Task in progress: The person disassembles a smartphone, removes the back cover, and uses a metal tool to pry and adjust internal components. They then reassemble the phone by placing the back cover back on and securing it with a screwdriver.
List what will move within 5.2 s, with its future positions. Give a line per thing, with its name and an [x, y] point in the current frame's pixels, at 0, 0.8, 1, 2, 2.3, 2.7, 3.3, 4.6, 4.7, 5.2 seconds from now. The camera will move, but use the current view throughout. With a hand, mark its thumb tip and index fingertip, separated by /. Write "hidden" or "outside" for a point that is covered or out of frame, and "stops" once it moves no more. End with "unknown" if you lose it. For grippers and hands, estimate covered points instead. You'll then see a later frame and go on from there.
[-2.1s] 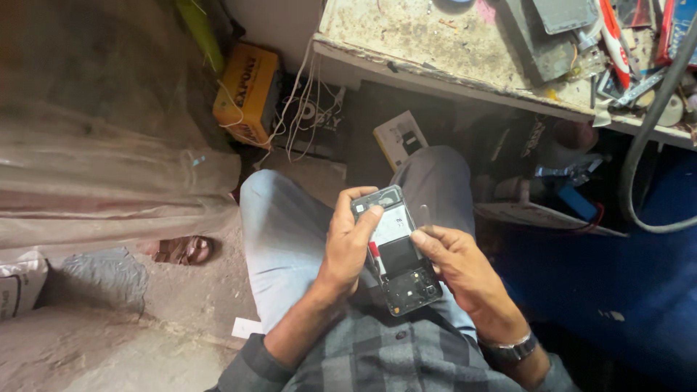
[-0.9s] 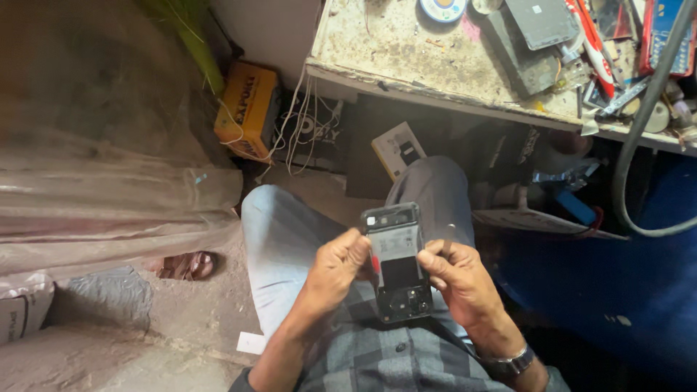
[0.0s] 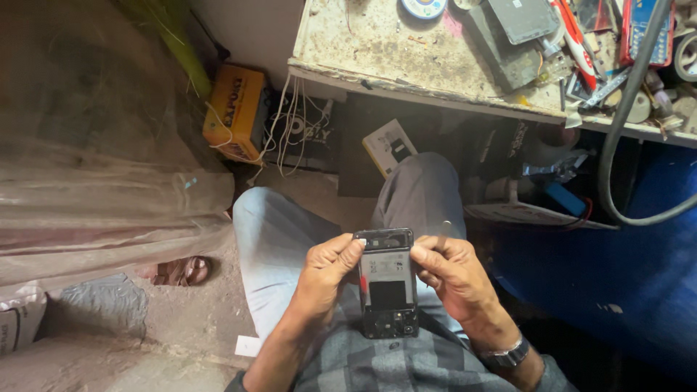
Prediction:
smartphone with exposed internals: [387, 283] [370, 277] [355, 263] [366, 217] [373, 250] [380, 284] [355, 259] [353, 251] [351, 250] [345, 246]
thin metal tweezers: [443, 240] [423, 260] [484, 173] [599, 69] stops
silver precision screwdriver: [606, 89] [606, 89] [606, 89] [606, 89] [606, 89] [606, 89] hidden [661, 51] [660, 51] [526, 56]
left hand: [359, 243]/[374, 251] [335, 230]/[353, 238] [308, 224]/[331, 226] [292, 216]/[311, 210] [292, 218]/[338, 221] [380, 256]/[397, 255] [359, 250]/[363, 224] [348, 243]/[358, 204] [345, 242]/[356, 204] [338, 235]/[346, 203]
right hand: [417, 249]/[410, 256] [399, 272]/[389, 275] [481, 220]/[472, 193] [418, 241]/[405, 222] [434, 244]/[416, 239] [462, 202]/[451, 190] [530, 73]/[543, 72] outside/[687, 60] outside/[688, 58] [539, 68]/[542, 72]

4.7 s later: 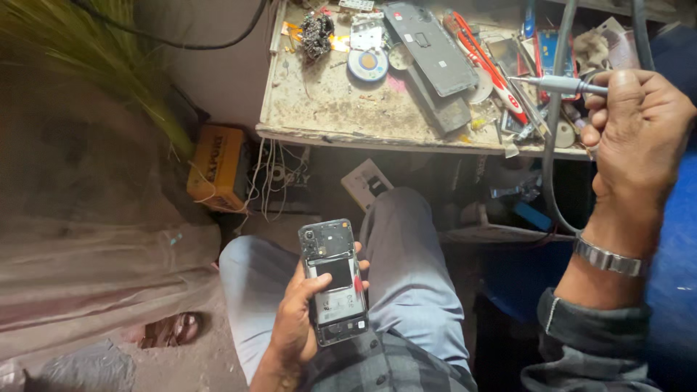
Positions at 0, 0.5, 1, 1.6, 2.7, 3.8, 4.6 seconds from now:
smartphone with exposed internals: [333, 282] [327, 278] [314, 280] [312, 282] [315, 284] [321, 267] [316, 253]
silver precision screwdriver: [568, 85] [454, 101] [372, 114] [357, 98] [381, 88] [375, 258] [345, 321]
left hand: [325, 275]/[335, 236] [318, 269]/[325, 236] [309, 273]/[310, 239] [308, 276]/[310, 244] [305, 276]/[314, 244] [302, 261]/[319, 227] [300, 249]/[312, 213]
right hand: [620, 70]/[601, 83] [477, 103]/[482, 106] [390, 127]/[387, 102] [359, 98]/[363, 93] [389, 98]/[377, 61] [383, 261]/[382, 245] [357, 325]/[348, 314]

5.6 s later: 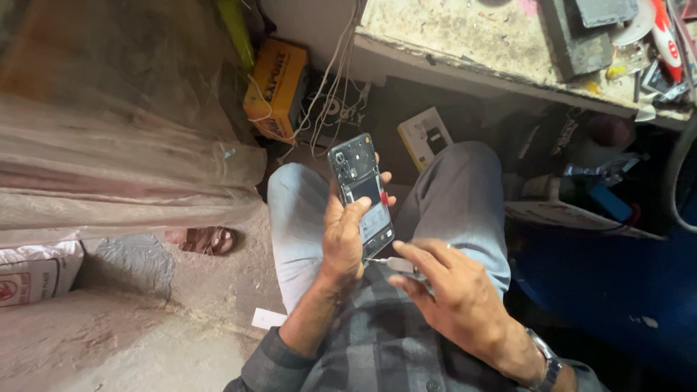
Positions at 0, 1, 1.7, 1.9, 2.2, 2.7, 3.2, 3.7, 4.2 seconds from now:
smartphone with exposed internals: [362, 196] [354, 197] [352, 201] [352, 201] [354, 198] [372, 215] [389, 234] stops
silver precision screwdriver: [405, 267] [401, 261] [400, 262] [401, 262] [401, 262] [435, 228] [432, 224] [439, 229] [441, 229]
left hand: [367, 200]/[362, 157] [357, 202]/[351, 162] [354, 206]/[346, 163] [355, 205]/[347, 164] [356, 204]/[347, 159] [366, 210]/[335, 167] [393, 228]/[398, 219] stops
right hand: [396, 275]/[399, 253] [392, 273]/[397, 250] [393, 274]/[395, 250] [391, 277]/[394, 248] [390, 274]/[395, 249] [439, 227]/[432, 224] [439, 225]/[430, 220] [440, 238]/[439, 225] [437, 238]/[437, 225]

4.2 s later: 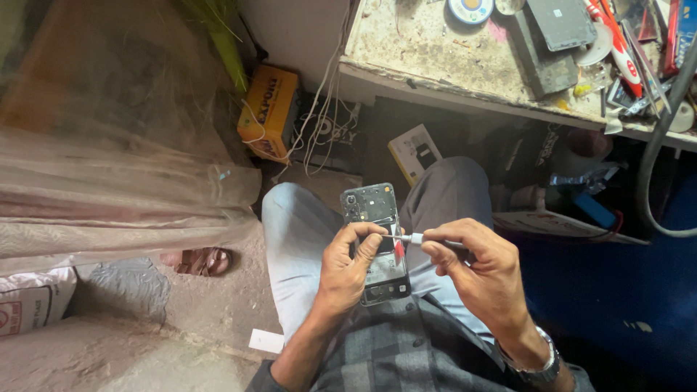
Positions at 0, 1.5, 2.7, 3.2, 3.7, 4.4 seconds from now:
smartphone with exposed internals: [376, 244] [371, 236] [357, 234] [354, 234] [357, 234] [341, 239]
silver precision screwdriver: [429, 241] [428, 232] [415, 230] [414, 227] [412, 229] [521, 96]
left hand: [379, 238]/[385, 235] [377, 248]/[388, 233] [361, 248]/[373, 231] [361, 248]/[372, 230] [364, 247]/[375, 231] [345, 237]/[352, 224]
right hand: [425, 249]/[425, 236] [419, 238]/[429, 221] [408, 232]/[417, 213] [405, 234]/[414, 208] [405, 231]/[412, 215] [509, 93]/[521, 81]

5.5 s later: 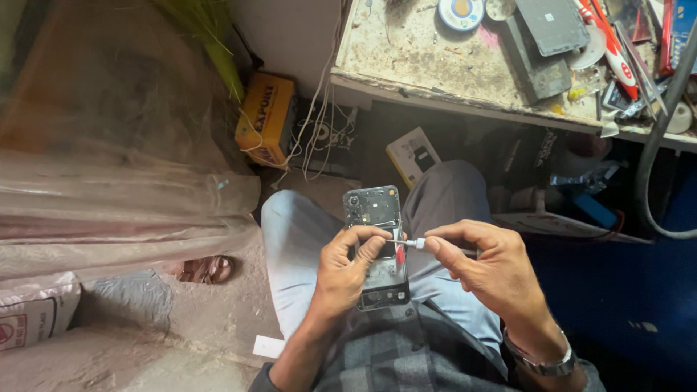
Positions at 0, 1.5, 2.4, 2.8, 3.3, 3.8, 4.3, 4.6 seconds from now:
smartphone with exposed internals: [377, 248] [367, 248] [364, 240] stops
silver precision screwdriver: [433, 246] [404, 246] [396, 246] stops
left hand: [382, 240]/[388, 238] [371, 248]/[321, 198] [368, 249]/[326, 205] [364, 249]/[326, 204] [362, 245]/[326, 203] [366, 249]/[330, 205] stops
right hand: [432, 246]/[428, 240] [397, 256]/[401, 236] [385, 254]/[392, 236] [379, 254]/[385, 234] [379, 252]/[385, 230] [380, 249]/[383, 220] [382, 248]/[391, 220] [380, 249]/[390, 236]

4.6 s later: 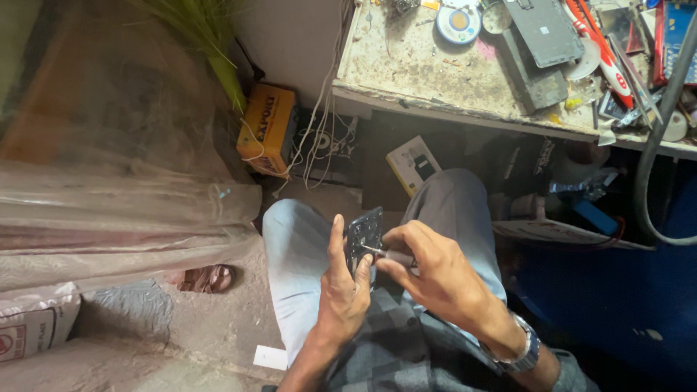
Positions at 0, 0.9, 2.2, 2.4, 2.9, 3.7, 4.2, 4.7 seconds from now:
right hand: [383, 258]/[392, 245] [387, 265]/[397, 248] [373, 268]/[378, 253] [372, 268]/[377, 253] [375, 266]/[381, 250] [372, 267]/[377, 248] [375, 260]/[376, 237] [373, 263]/[375, 237]

